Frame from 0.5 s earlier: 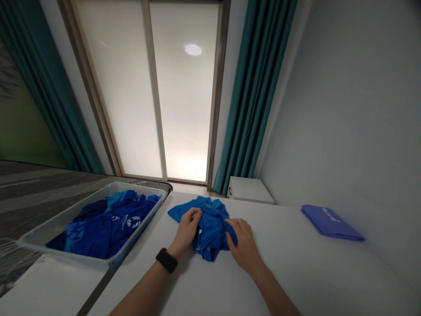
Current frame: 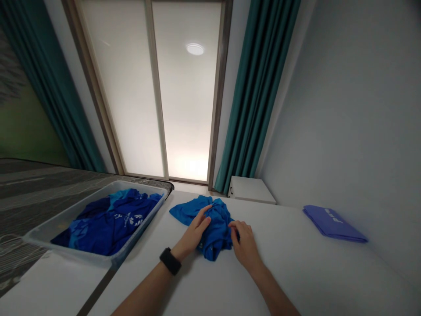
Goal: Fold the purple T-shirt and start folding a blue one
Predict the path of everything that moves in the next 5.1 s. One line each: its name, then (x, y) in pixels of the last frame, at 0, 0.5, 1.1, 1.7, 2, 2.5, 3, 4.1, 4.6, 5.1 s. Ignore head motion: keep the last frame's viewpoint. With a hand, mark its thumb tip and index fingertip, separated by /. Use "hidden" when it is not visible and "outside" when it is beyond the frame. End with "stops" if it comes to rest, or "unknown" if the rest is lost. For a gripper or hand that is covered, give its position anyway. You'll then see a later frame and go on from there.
bright blue T-shirt: (210, 226) (212, 225) (218, 223) (224, 238) (216, 232) (216, 233) (227, 222) (224, 228) (224, 233) (228, 168)
left hand: (210, 217)/(212, 206) (209, 220)/(211, 211) (207, 229)/(211, 228) (212, 238)/(218, 243) (224, 242)/(226, 227) (203, 210)/(203, 217) (189, 169)/(189, 176) (192, 175)/(190, 181) (210, 186)/(203, 188) (205, 155)/(205, 151)
right hand: (232, 230)/(226, 230) (238, 225)/(236, 227) (255, 223)/(256, 222) (254, 220)/(252, 216) (229, 237)/(229, 233) (244, 240)/(237, 230) (272, 192)/(270, 187) (258, 187)/(255, 190) (248, 192)/(248, 196) (266, 161)/(262, 161)

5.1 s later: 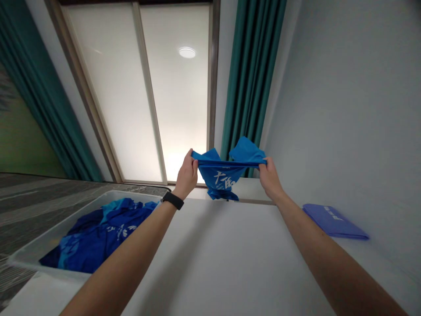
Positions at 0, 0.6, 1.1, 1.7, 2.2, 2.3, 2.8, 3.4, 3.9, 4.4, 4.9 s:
bright blue T-shirt: (224, 172) (220, 185) (218, 221) (221, 237) (223, 235) (222, 236) (221, 246) (222, 242) (225, 242) (225, 246) (228, 262)
left hand: (198, 160)/(198, 156) (194, 168)/(196, 169) (192, 237)/(189, 243) (192, 258)/(190, 264) (187, 274)/(193, 272) (186, 273)/(192, 272) (202, 263)/(204, 267) (201, 230)/(196, 217) (199, 232)/(193, 218) (199, 235)/(191, 221) (197, 260)/(189, 241)
right hand: (262, 162)/(258, 163) (257, 170)/(253, 171) (256, 245)/(247, 241) (265, 273)/(252, 272) (268, 275)/(245, 260) (265, 272)/(245, 263) (254, 275)/(247, 277) (245, 235)/(247, 222) (262, 236)/(268, 226) (266, 241)/(274, 232) (275, 265)/(280, 256)

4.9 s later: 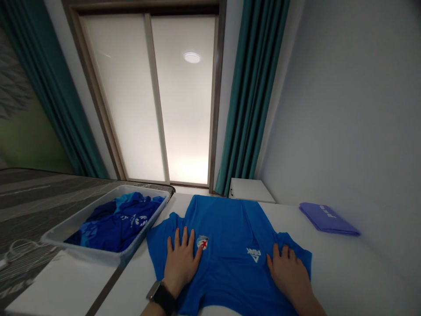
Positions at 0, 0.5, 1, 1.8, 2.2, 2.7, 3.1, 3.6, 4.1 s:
bright blue T-shirt: (228, 249) (227, 247) (225, 240) (226, 232) (225, 230) (227, 230) (224, 232) stops
left hand: (201, 246)/(193, 231) (197, 219)/(196, 210) (190, 210)/(192, 207) (188, 204)/(190, 201) (196, 197)/(195, 198) (190, 193)/(189, 195) (187, 195)/(190, 195) (199, 201)/(202, 195) (190, 201)/(190, 196)
right hand: (271, 254)/(276, 246) (250, 229)/(247, 221) (227, 221)/(222, 216) (200, 209)/(197, 204) (205, 206)/(201, 203) (207, 206)/(206, 201) (217, 203)/(220, 197) (223, 204)/(227, 198) (219, 205)/(222, 199)

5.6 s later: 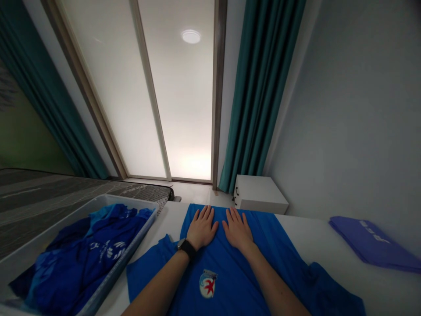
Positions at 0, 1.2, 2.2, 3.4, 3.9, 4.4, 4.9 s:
left hand: (217, 222)/(214, 210) (258, 225)/(256, 211) (261, 226)/(257, 213) (254, 223)/(249, 211) (208, 209)/(207, 206) (196, 205)/(192, 209) (188, 202)/(188, 206)
right hand: (224, 221)/(227, 210) (266, 228)/(265, 218) (278, 219)/(277, 219) (302, 228)/(297, 224) (294, 228)/(295, 226) (293, 231)/(289, 225) (287, 217)/(289, 222)

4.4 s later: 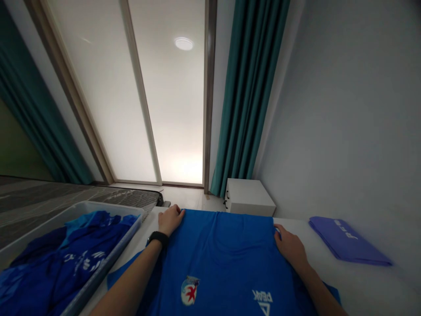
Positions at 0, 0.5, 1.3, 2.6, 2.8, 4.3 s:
bright blue T-shirt: (224, 267) (222, 264) (220, 261) (220, 264) (219, 264) (219, 288)
left hand: (183, 209)/(179, 214) (176, 207)/(176, 211) (170, 206)/(172, 206) (172, 210)/(173, 210) (172, 210)/(173, 211) (158, 240)/(161, 238)
right hand: (276, 232)/(273, 227) (272, 218)/(274, 223) (277, 217)/(272, 213) (251, 224)/(251, 215) (244, 229)/(246, 217) (252, 264)/(254, 244)

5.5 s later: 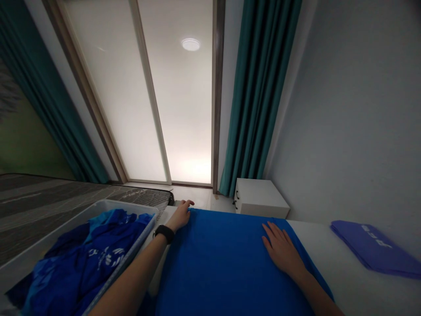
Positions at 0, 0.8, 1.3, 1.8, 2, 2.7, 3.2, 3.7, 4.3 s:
bright blue T-shirt: (234, 268) (232, 269) (233, 263) (236, 259) (236, 261) (235, 260) (235, 257) (235, 258) (236, 260)
left hand: (186, 212)/(193, 205) (186, 213)/(186, 215) (183, 212)/(186, 211) (187, 210)/(191, 205) (182, 212)/(186, 210) (187, 216)/(190, 214) (181, 212)/(186, 212) (188, 210)/(188, 216) (185, 214)/(185, 217)
right hand: (263, 238)/(263, 225) (245, 239)/(244, 227) (199, 224)/(197, 216) (199, 226)/(197, 217) (200, 225)/(201, 216) (198, 212)/(194, 212) (190, 212)/(191, 209) (194, 200)/(193, 203) (199, 216)/(196, 212)

